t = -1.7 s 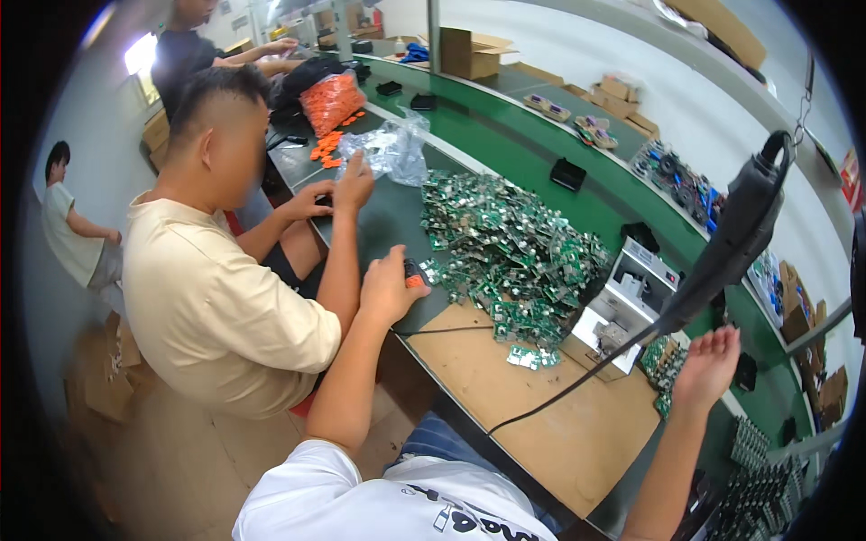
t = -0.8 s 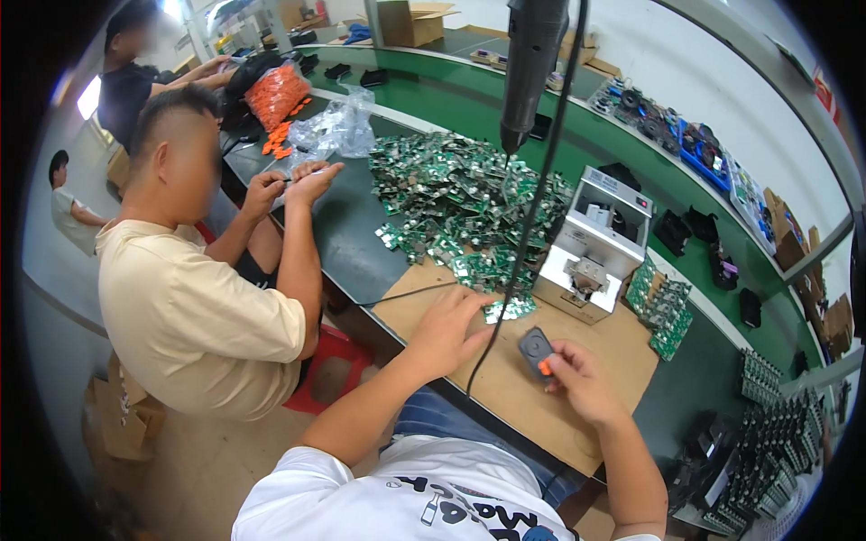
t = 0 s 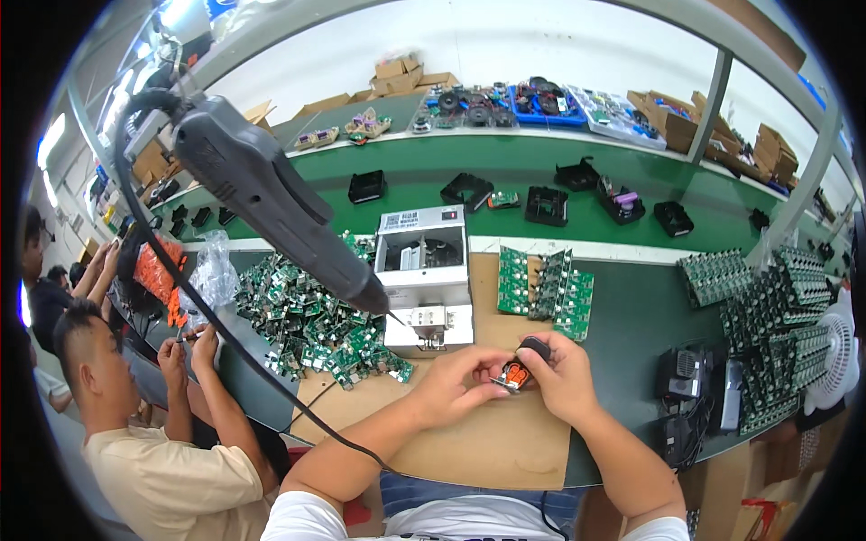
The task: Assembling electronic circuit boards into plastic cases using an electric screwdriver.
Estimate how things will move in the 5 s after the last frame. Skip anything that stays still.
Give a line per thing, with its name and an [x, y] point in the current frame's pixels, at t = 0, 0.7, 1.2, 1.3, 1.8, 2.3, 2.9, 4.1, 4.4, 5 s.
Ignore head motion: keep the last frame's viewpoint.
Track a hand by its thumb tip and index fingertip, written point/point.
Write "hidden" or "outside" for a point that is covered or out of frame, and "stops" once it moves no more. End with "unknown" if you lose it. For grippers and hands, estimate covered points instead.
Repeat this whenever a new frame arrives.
gray electric screwdriver: [271, 203] [271, 203] [271, 203] [271, 203] [271, 203] [271, 203] [379, 243] [407, 384] [305, 258] [180, 182]
black case with orange buttons: [522, 365] [502, 373] [505, 371] [505, 370] [505, 382] [504, 373] [515, 383] [511, 381] [501, 378] [516, 321]
small green circuit board: [503, 383] [501, 398] [507, 398] [508, 398] [513, 398] [518, 367] [518, 378] [511, 384] [499, 376] hidden
left hand: [502, 397]/[507, 369] [503, 396]/[483, 356] [509, 388]/[503, 358] [510, 390]/[506, 364] [511, 391]/[504, 378] [245, 308]/[212, 325] [373, 253]/[412, 268] [416, 425]/[473, 360] [394, 372]/[417, 335] [417, 444]/[406, 453]
right hand: [523, 355]/[524, 342] [513, 368]/[512, 355] [531, 367]/[532, 352] [530, 368]/[531, 356] [535, 381]/[546, 368] [542, 345]/[527, 347] [545, 340]/[502, 367] [533, 344]/[500, 376] [535, 345]/[498, 365] [538, 286]/[512, 320]

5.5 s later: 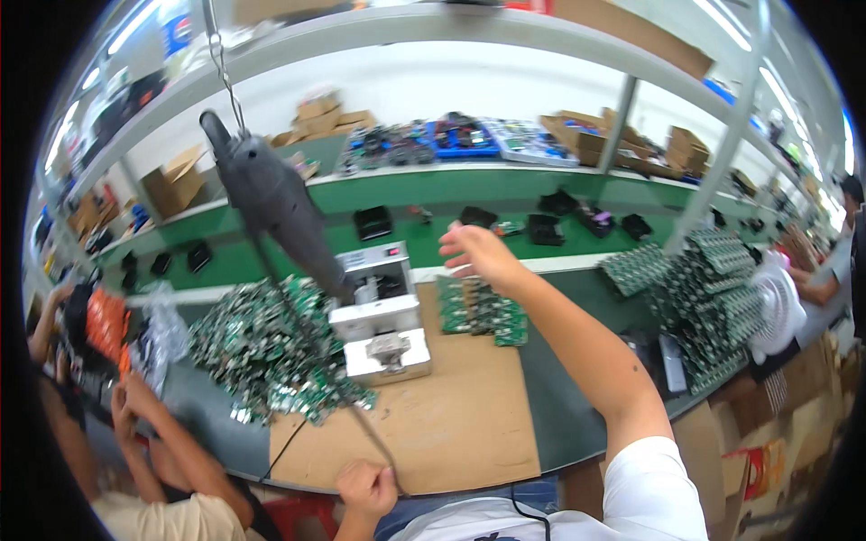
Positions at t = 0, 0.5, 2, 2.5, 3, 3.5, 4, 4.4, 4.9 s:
green circuit board strip: [482, 306] [482, 306] [489, 353] [469, 392] [466, 398] [476, 376] [460, 410] [453, 425] [452, 402]
left hand: [385, 470]/[380, 479] [444, 432]/[433, 431] [469, 377]/[446, 375] [454, 370]/[437, 367] [446, 366]/[442, 371] [321, 363]/[316, 356] [457, 406]/[430, 380] [434, 406]/[428, 408] [360, 386]/[316, 346]
right hand: [453, 223]/[445, 241] [558, 309]/[563, 296] [502, 354]/[502, 333] [456, 401]/[458, 386] [465, 413]/[473, 403] [471, 381]/[464, 377] [447, 416]/[450, 423] [440, 431]/[446, 434] [444, 413]/[446, 396]

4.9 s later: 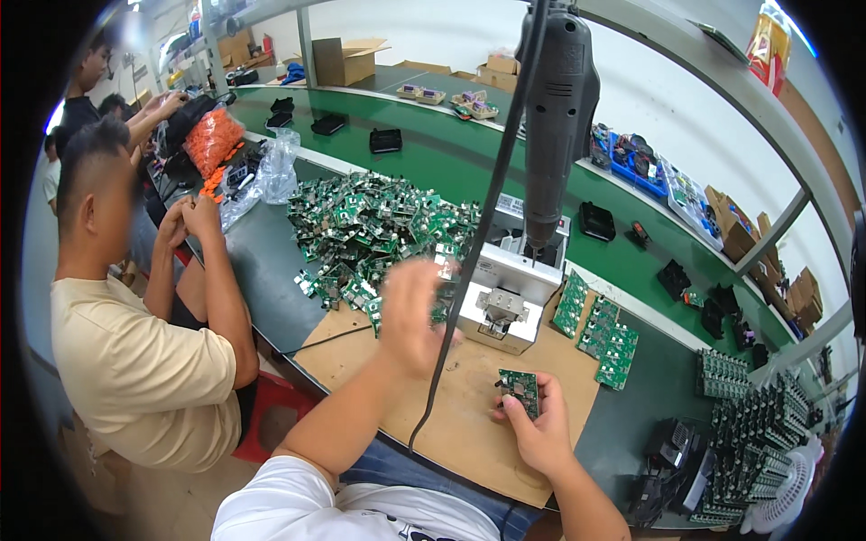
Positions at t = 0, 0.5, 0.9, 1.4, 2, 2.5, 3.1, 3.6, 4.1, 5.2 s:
green circuit board strip: [518, 394] [500, 422] [512, 400] [436, 346] hidden hidden hidden hidden hidden hidden
green circuit board strip: [570, 304] [570, 304] [570, 304] [570, 304] [590, 322] [557, 380] [533, 400] [531, 393] [535, 388] [525, 418]
left hand: [468, 327]/[443, 263] [524, 393]/[509, 402] [505, 416]/[496, 392] [449, 361]/[439, 342] [484, 290]/[469, 276] [564, 370]/[566, 333] [555, 359]/[536, 362] [474, 284]/[465, 282] [552, 370]/[533, 349] [500, 338]/[490, 351]
right hand: [510, 400]/[521, 385] [484, 436]/[501, 429] [513, 402]/[503, 419] [532, 343]/[544, 334] [626, 330]/[618, 317] [580, 389]/[578, 360] [534, 407]/[543, 408] [524, 402]/[531, 390] [525, 397]/[542, 385] [518, 414]/[554, 380]

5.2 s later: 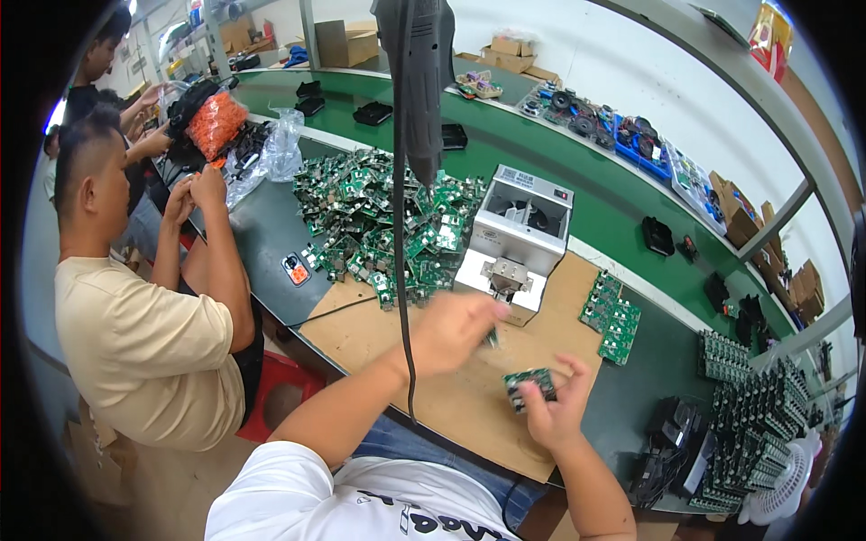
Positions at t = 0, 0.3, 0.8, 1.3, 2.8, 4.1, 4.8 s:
green circuit board strip: [529, 388] [538, 364] [518, 385] [499, 389] hidden hidden hidden
green circuit board strip: [620, 331] [620, 331] [620, 331] [620, 331] [620, 331] [620, 331] [648, 328]
left hand: [505, 307]/[494, 321] [434, 230]/[430, 209] [520, 357]/[512, 360] [515, 353]/[506, 360] [378, 218]/[359, 194] [144, 356]/[149, 448] [518, 353]/[500, 340]
right hand: [522, 385]/[557, 351] [529, 367]/[562, 332] [505, 380]/[515, 377] [489, 399]/[493, 403] unknown

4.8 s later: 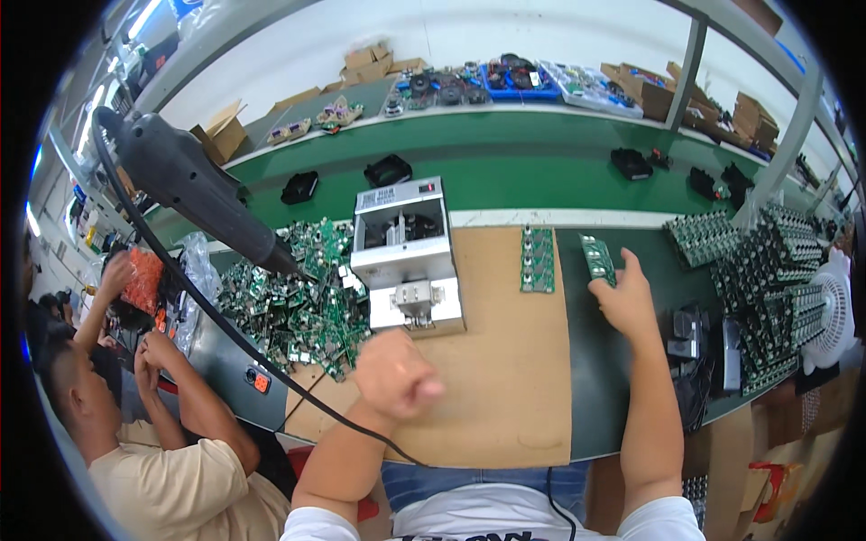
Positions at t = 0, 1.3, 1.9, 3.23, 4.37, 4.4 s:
green circuit board strip: [598, 261] [481, 364] [476, 390] [475, 413] hidden hidden
green circuit board strip: [537, 260] [537, 260] [537, 260] [537, 260] [513, 320] [512, 330]
left hand: [445, 377]/[429, 368] [311, 305]/[314, 267] [474, 351]/[454, 356] [475, 373]/[474, 381] [466, 348]/[440, 330] [473, 337]/[449, 325]
right hand: [595, 281]/[616, 252] [482, 380]/[481, 365] [484, 388]/[492, 385] [493, 413]/[493, 404] [502, 357]/[519, 306] [494, 369]/[511, 316]

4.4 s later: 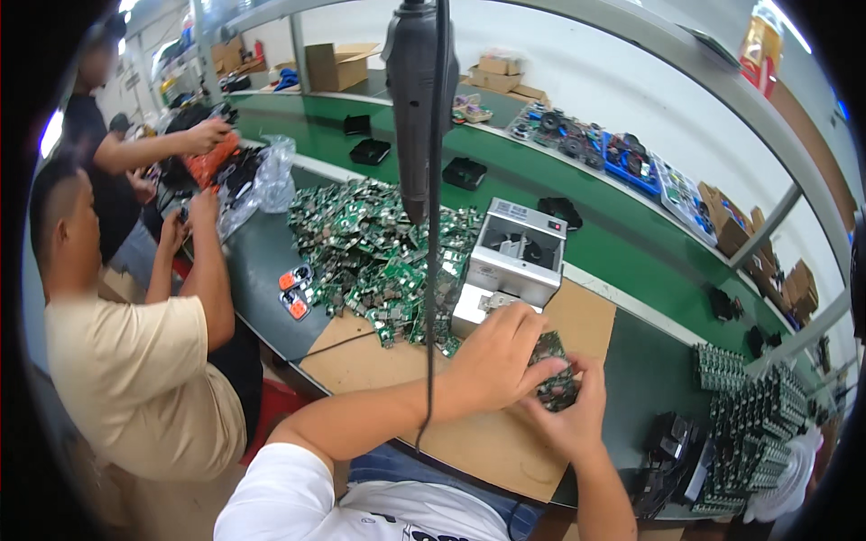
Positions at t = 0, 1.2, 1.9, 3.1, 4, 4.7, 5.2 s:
green circuit board strip: [552, 372] [506, 404] [504, 397] [421, 351] hidden hidden hidden
black case with orange buttons: [294, 277] [294, 277] [294, 277] [294, 277] [295, 279] [501, 383] [560, 372]
left hand: [547, 363]/[533, 344] [509, 386]/[493, 372] [422, 248]/[410, 240] [439, 355]/[425, 333] [302, 277]/[282, 280] [509, 396]/[494, 360] [402, 344]/[413, 336]
right hand: [535, 396]/[571, 360] [493, 408]/[495, 397] [501, 406]/[497, 395] [504, 402]/[492, 385] [491, 412]/[489, 399] [523, 383]/[520, 375] [589, 355]/[574, 355]

